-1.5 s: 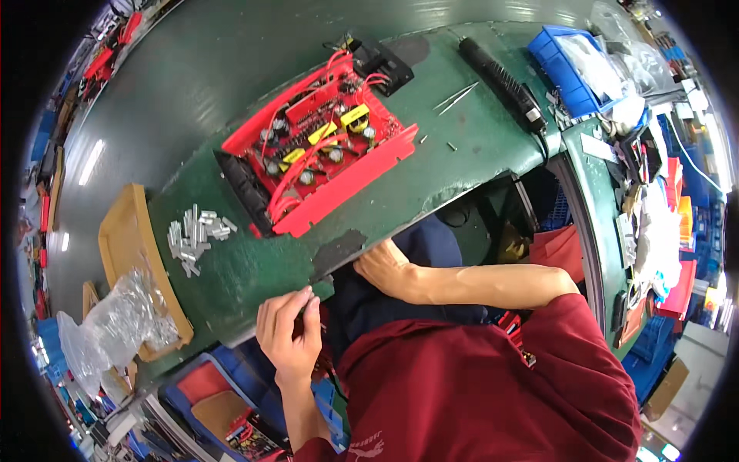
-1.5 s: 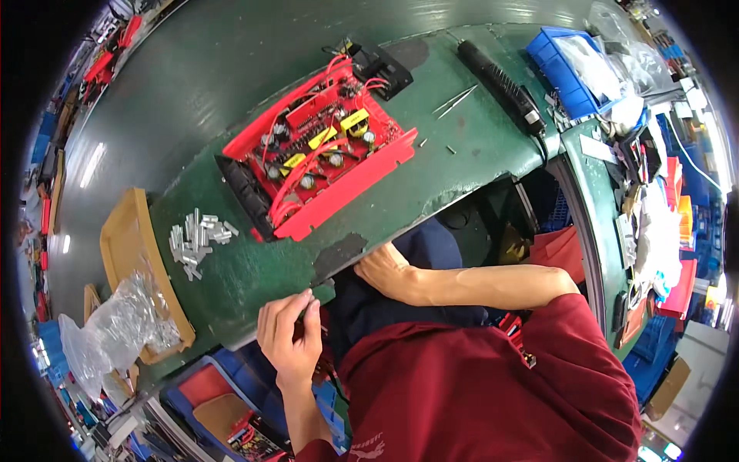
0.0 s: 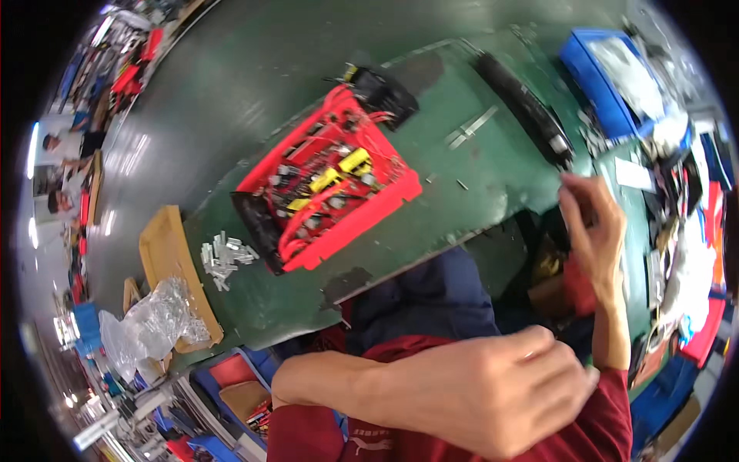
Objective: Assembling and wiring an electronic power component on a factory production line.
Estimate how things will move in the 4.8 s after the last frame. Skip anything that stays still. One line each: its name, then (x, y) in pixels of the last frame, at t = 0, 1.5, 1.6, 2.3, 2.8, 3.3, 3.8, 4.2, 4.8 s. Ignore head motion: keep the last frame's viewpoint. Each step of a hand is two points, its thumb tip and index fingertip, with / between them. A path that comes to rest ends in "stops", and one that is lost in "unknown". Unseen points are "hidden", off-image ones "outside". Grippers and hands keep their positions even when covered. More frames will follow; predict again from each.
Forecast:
left hand: (550, 402)/(582, 380) (323, 223)/(306, 209) (380, 224)/(368, 208) (499, 252)/(506, 242) (588, 231)/(596, 223) (614, 194)/(620, 183) (615, 192)/(620, 183) (616, 192)/(623, 185) (592, 163)/(601, 143)
right hand: (566, 196)/(565, 179) (672, 190)/(668, 191) (662, 193)/(656, 194) (633, 176)/(631, 186) (636, 184)/(633, 175) (635, 190)/(632, 182) (635, 191)/(633, 182) (635, 192)/(635, 183) (606, 183)/(613, 169)

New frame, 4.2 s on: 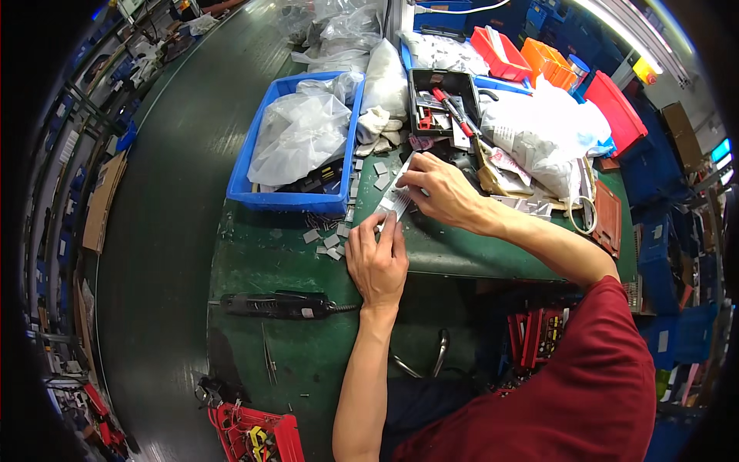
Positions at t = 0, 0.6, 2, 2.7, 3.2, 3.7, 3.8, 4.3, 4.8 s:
long finned aluminum heat sink: hidden hidden hidden (104, 225) (105, 252) (111, 246) (114, 258) (100, 298) (162, 414)
left hand: (392, 229)/(389, 216) (309, 327)/(293, 312) (148, 359)/(137, 351) (151, 379)/(143, 371) (154, 386)/(142, 378) (152, 393)/(140, 385) (153, 395)/(142, 387) (152, 400)/(140, 392) (146, 451)/(138, 439)
right hand: (409, 194)/(400, 187) (355, 278)/(344, 266) (110, 247)/(108, 245) (108, 253)/(103, 251) (103, 244)/(97, 251) (116, 251)/(109, 262) (116, 255)/(111, 265) (99, 295)/(92, 292) (137, 400)/(126, 377)

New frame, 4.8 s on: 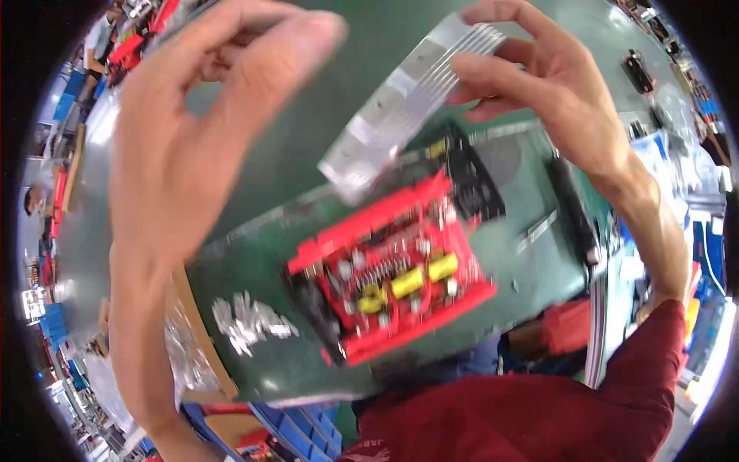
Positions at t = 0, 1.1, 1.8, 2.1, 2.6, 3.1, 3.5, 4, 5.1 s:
open red inverter chassis with circuit board: (390, 273) (390, 273) (390, 273) (390, 273) (390, 273) (390, 273) (369, 284) (366, 279) (369, 265)
long finned aluminum heat sink: (406, 104) (431, 345) (426, 337) (428, 332) (427, 334) (422, 325) (419, 322) (414, 322) (429, 305)
left hand: (307, 76)/(291, 48) (365, 396)/(355, 395) (370, 379)/(362, 377) (370, 382)/(365, 375) (370, 392)/(360, 384) (364, 368)/(357, 363) (336, 354)/(277, 321) (338, 354)/(281, 319) (369, 342)/(370, 326)
right hand: (466, 54)/(456, 22) (490, 321)/(491, 303) (484, 329)/(482, 293) (486, 328)/(483, 293) (487, 324)/(484, 291) (479, 304)/(472, 277) (478, 294)/(474, 273) (475, 299)/(472, 278) (509, 288)/(513, 278)

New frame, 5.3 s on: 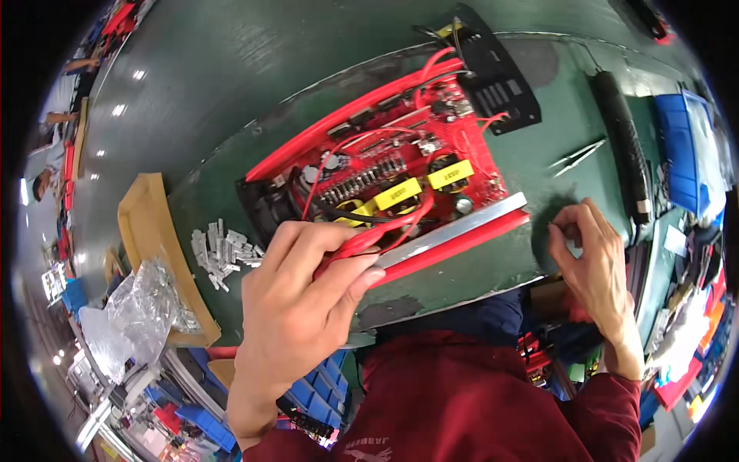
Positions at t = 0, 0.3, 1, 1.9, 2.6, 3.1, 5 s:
long finned aluminum heat sink: (445, 234) (446, 237) (448, 225) (589, 195) (606, 240) (468, 172) (439, 236)
small metal screw: (552, 224) (561, 230) (553, 211) (508, 312) (627, 260) hidden hidden
left hand: (363, 275)/(364, 252) (367, 281)/(362, 255) (351, 289)/(338, 269) (465, 276)/(462, 251) (532, 280)/(525, 262) (417, 284)/(406, 225) (341, 280)/(336, 266)
right hand: (556, 229)/(564, 223) (560, 237)/(568, 229) (556, 223)/(564, 212) (537, 330)/(542, 340) (626, 272)/(641, 264) (590, 281)/(605, 268) (527, 214)/(517, 191)

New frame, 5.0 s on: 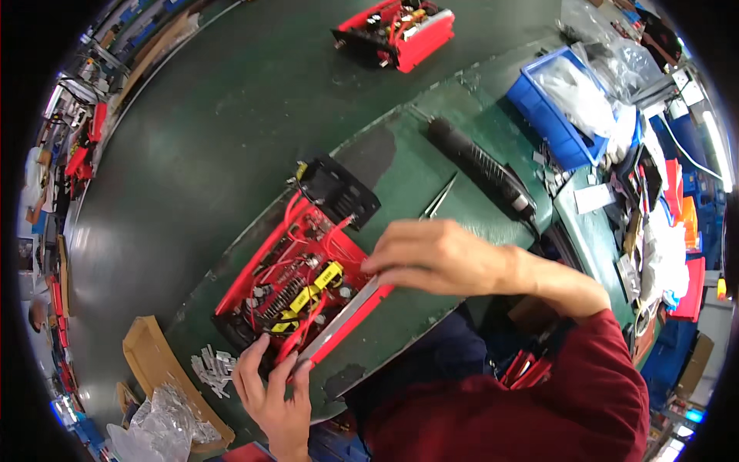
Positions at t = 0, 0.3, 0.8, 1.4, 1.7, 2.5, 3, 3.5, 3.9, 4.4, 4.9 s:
open red inverter chassis with circuit board: (300, 286) (300, 286) (293, 286) (296, 280) (297, 279) (300, 277) (298, 275) (294, 273) (289, 263) (294, 266) (283, 285)
long finned aluminum heat sink: (341, 320) (343, 319) (349, 312) (356, 314) (358, 312) (360, 310) (366, 317) (368, 319) (359, 307) (363, 314) (363, 313)
small metal screw: hidden (425, 279) (431, 285) (376, 325) (375, 325) hidden hidden hidden hidden hidden hidden
left hand: (296, 370)/(288, 361) (309, 354)/(300, 342) (335, 331)/(324, 321) (346, 338)/(330, 324) (348, 336)/(330, 322) (348, 334)/(331, 320) (355, 344)/(337, 329) (356, 348)/(338, 328) (357, 325)/(338, 310) (349, 344)/(333, 322) (354, 341)/(337, 331)
right hand: (389, 280)/(376, 268) (444, 254)/(440, 243) (436, 292)/(438, 279) (387, 330)/(384, 319) (382, 332)/(386, 320) (374, 332)/(383, 318) (380, 337)/(381, 321) (393, 341)/(391, 323) (392, 346)/(393, 321) (395, 350)/(391, 326) (390, 326)/(403, 312)

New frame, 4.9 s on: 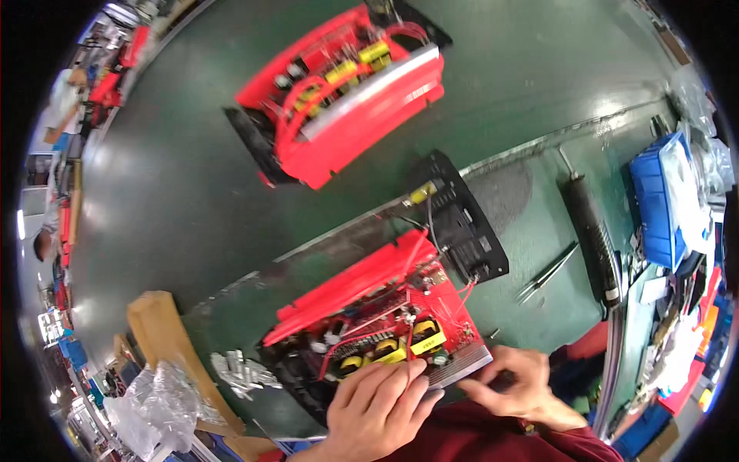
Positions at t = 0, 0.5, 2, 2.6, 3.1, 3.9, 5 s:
long finned aluminum heat sink: (450, 368) (460, 371) (430, 368) (434, 374) (433, 375) (442, 389) (417, 374)
red inverter chassis with fitted heat sink: (341, 95) (322, 97) hidden hidden hidden hidden hidden
small metal screw: (494, 333) hidden (455, 389) (429, 391) (425, 393) hidden hidden
left hand: (431, 392)/(420, 384) (448, 384)/(434, 377) (368, 399)/(360, 393) (370, 406)/(360, 396) (374, 408)/(359, 396) (379, 430)/(366, 416) (366, 407)/(349, 400)
right hand: (468, 382)/(487, 374) (340, 162)/(353, 158) (467, 395)/(460, 385) (426, 390)/(435, 387) (422, 390)/(433, 390) (429, 394)/(437, 389) (513, 339)/(519, 333)

